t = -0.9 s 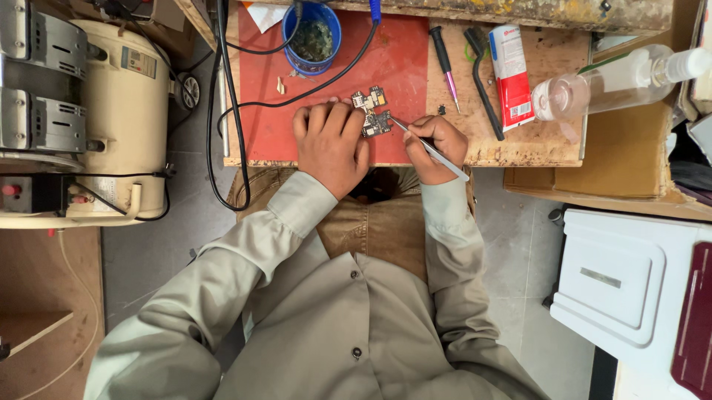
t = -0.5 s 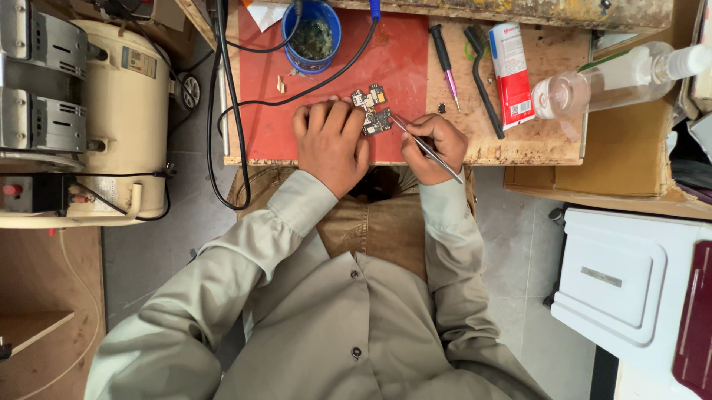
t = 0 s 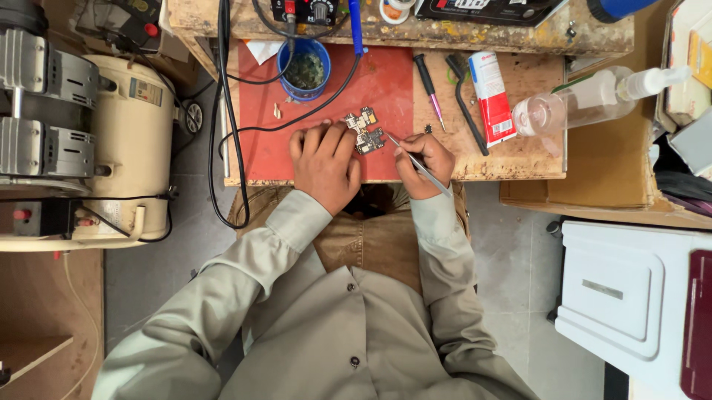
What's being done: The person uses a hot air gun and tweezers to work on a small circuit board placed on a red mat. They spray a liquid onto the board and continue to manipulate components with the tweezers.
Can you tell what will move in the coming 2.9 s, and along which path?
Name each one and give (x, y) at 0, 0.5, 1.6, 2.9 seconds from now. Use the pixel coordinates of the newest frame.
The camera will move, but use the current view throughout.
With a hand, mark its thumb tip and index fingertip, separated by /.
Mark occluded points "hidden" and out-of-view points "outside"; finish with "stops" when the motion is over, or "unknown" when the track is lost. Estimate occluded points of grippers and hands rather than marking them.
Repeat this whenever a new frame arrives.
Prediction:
metal tweezers: (418, 164) (422, 165) (417, 169) (407, 142)
small circuit board: (365, 130) (371, 138) (371, 153) (373, 161)
left hand: (351, 158)/(352, 131) (350, 163)/(357, 136) (352, 156)/(359, 149) (351, 157)/(357, 156)
right hand: (399, 148)/(405, 150) (401, 149)/(405, 150) (401, 164)/(406, 154) (422, 151)/(441, 107)

